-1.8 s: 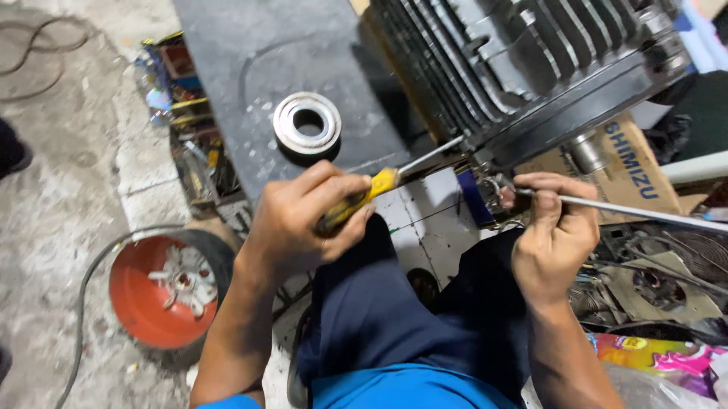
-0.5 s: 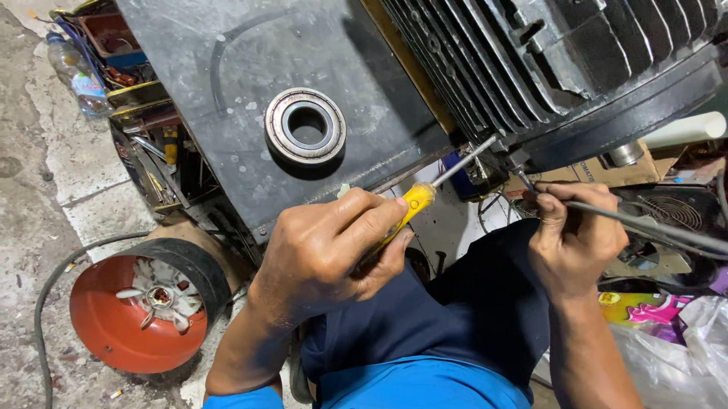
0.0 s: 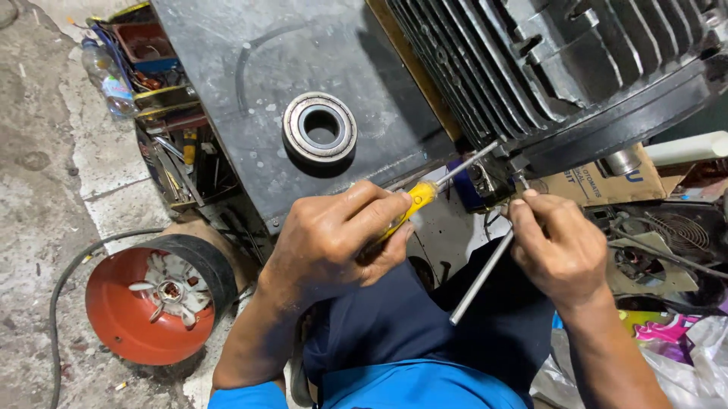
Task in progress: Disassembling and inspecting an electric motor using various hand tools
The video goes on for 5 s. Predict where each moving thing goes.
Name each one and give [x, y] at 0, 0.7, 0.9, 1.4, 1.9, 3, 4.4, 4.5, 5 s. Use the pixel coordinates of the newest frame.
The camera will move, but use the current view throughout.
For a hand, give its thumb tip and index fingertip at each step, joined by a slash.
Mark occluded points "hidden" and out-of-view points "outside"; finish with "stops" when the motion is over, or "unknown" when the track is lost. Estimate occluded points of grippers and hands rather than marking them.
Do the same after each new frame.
yellow-handled screwdriver: [419, 197] [420, 196] [423, 198] [429, 199] [426, 194] [418, 193] [439, 212] [431, 206] [426, 205]
long steel hex key: [491, 264] [467, 237] [463, 243] [493, 250] [580, 218] [635, 204] [466, 204] [458, 200] [442, 211]
left hand: [407, 220]/[405, 204] [406, 224]/[417, 203] [407, 224]/[418, 202] [397, 221]/[426, 198] [390, 219]/[427, 191] [398, 231]/[418, 185] [417, 248]/[415, 207] [406, 243]/[404, 200] [398, 247]/[389, 208]
right hand: [524, 211]/[518, 202] [521, 218]/[515, 203] [522, 224]/[499, 202] [429, 300]/[440, 289] [556, 220]/[548, 232] [666, 219]/[599, 183] [470, 214]/[470, 208] [457, 212]/[458, 208] [449, 222]/[449, 216]

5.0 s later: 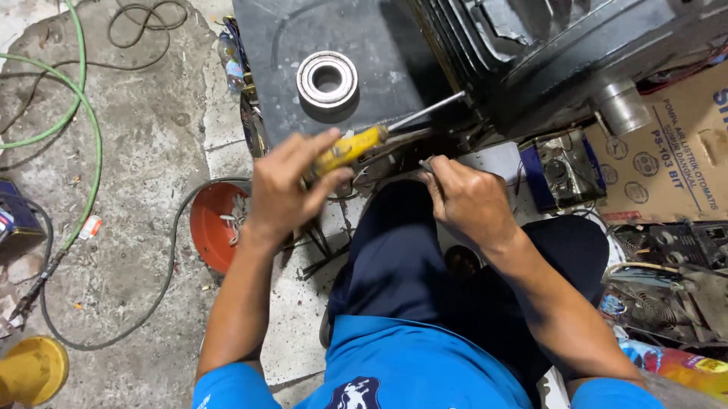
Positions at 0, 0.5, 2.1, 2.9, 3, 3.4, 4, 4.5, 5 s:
long steel hex key: [435, 169] [440, 170] [393, 106] [393, 106] [393, 106] [393, 106] hidden hidden hidden
short sledgehammer: hidden hidden [527, 297] [513, 290] [513, 293] [514, 291] [513, 264] [481, 232] [459, 230]
left hand: [351, 173]/[340, 134] [346, 167]/[335, 124] [486, 140]/[448, 105] [584, 128]/[618, 84] [617, 145]/[685, 116] [610, 125]/[648, 114] [620, 128]/[660, 119] [647, 120]/[609, 120] [643, 127]/[625, 127]
right hand: [427, 173]/[432, 169] [426, 180]/[428, 166] [520, 334]/[525, 325] [502, 324]/[518, 328] [501, 322]/[517, 328] [505, 325]/[509, 323] [510, 292]/[515, 293] [483, 222]/[486, 216] [477, 189]/[473, 192]

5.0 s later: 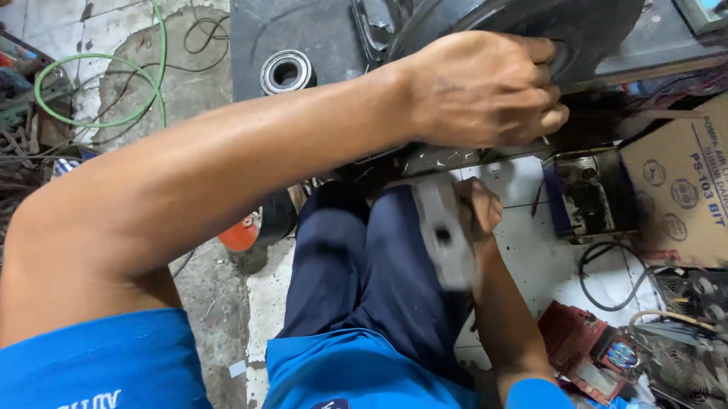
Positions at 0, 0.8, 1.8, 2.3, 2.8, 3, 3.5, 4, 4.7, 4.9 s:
short sledgehammer: [448, 233] [452, 206] [625, 149] [625, 68] [514, 212] [467, 225] [445, 211] [451, 194] [504, 277] [512, 296]
left hand: [552, 114]/[540, 114] [551, 101]/[572, 101] [538, 120]/[554, 106] [543, 120]/[552, 111] [569, 114]/[566, 105] [555, 111]/[562, 108] [554, 105]/[549, 109] [557, 106]/[555, 111] [359, 112]/[354, 101] [371, 116]/[359, 97]
right hand: [473, 193]/[467, 196] [452, 183]/[470, 169] [524, 163]/[525, 171] [571, 129]/[545, 141] [507, 144]/[524, 137] [485, 195]/[476, 188] [467, 178]/[467, 174] [469, 176]/[470, 174] [496, 296]/[506, 311] [500, 326]/[508, 326]

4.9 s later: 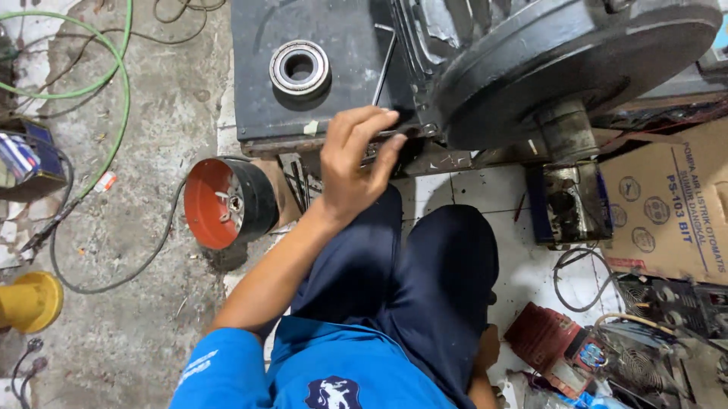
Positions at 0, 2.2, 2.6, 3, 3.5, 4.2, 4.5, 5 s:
long steel hex key: [383, 73] [383, 73] [383, 73] [377, 84] [441, 252] [385, 276] [378, 281] [413, 217]
left hand: [401, 135]/[392, 114] [309, 224]/[301, 215] [304, 226]/[299, 224] [308, 227]/[299, 226] [290, 242]/[292, 237] [294, 249]/[290, 246] [301, 189]/[296, 187] [347, 140]/[343, 128]

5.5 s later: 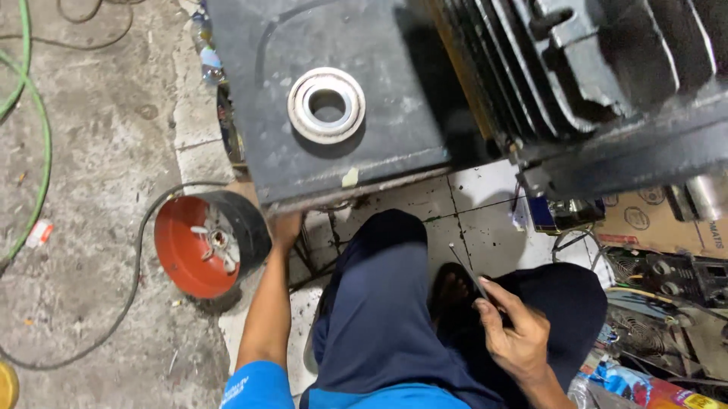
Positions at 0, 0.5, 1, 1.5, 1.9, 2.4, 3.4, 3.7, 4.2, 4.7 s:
yellow-handled screwdriver: hidden [324, 299] [387, 212] [396, 206] [398, 196] [398, 196] [396, 188] [396, 189] [400, 192] [401, 195]
long steel hex key: [480, 289] [569, 284] [616, 273] [595, 269] [574, 250] [570, 238] [641, 303] [537, 324] [499, 291] [497, 282]
left hand: [303, 199]/[295, 193] [331, 304]/[319, 284] [377, 227]/[378, 200] [381, 219]/[388, 194] [376, 213]/[393, 185] [381, 208]/[395, 181] [376, 200]/[394, 172] [372, 200]/[395, 174] [375, 201]/[392, 177] [377, 203]/[392, 177]
right hand: [484, 303]/[486, 284] [568, 323]/[581, 309] [612, 327]/[631, 312] [599, 321]/[611, 305] [588, 305]/[598, 291] [585, 290]/[594, 276] [609, 296]/[617, 308] [544, 299]/[553, 288] [509, 264]/[521, 268] [504, 286]/[520, 260]

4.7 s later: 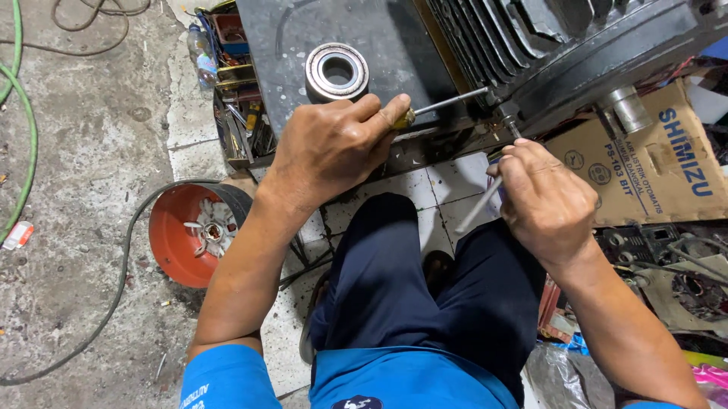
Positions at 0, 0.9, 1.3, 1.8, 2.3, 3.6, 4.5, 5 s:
long steel hex key: [483, 200] [568, 133] [607, 164] [479, 199] [567, 121] [594, 119] [615, 111] [616, 159]
left hand: [387, 128]/[401, 100] [381, 118]/[401, 97] [379, 116]/[401, 94] [385, 115]/[404, 96] [385, 117]/[406, 95] [359, 107]/[400, 94] [372, 110]/[399, 90] [358, 111]/[401, 92]
right hand: [491, 177]/[501, 161] [573, 112]/[572, 117] [563, 151]/[571, 152] [494, 171]/[498, 164] [535, 129]/[531, 135] [600, 123]/[628, 102] [539, 135]/[535, 137] [553, 181]/[542, 148]

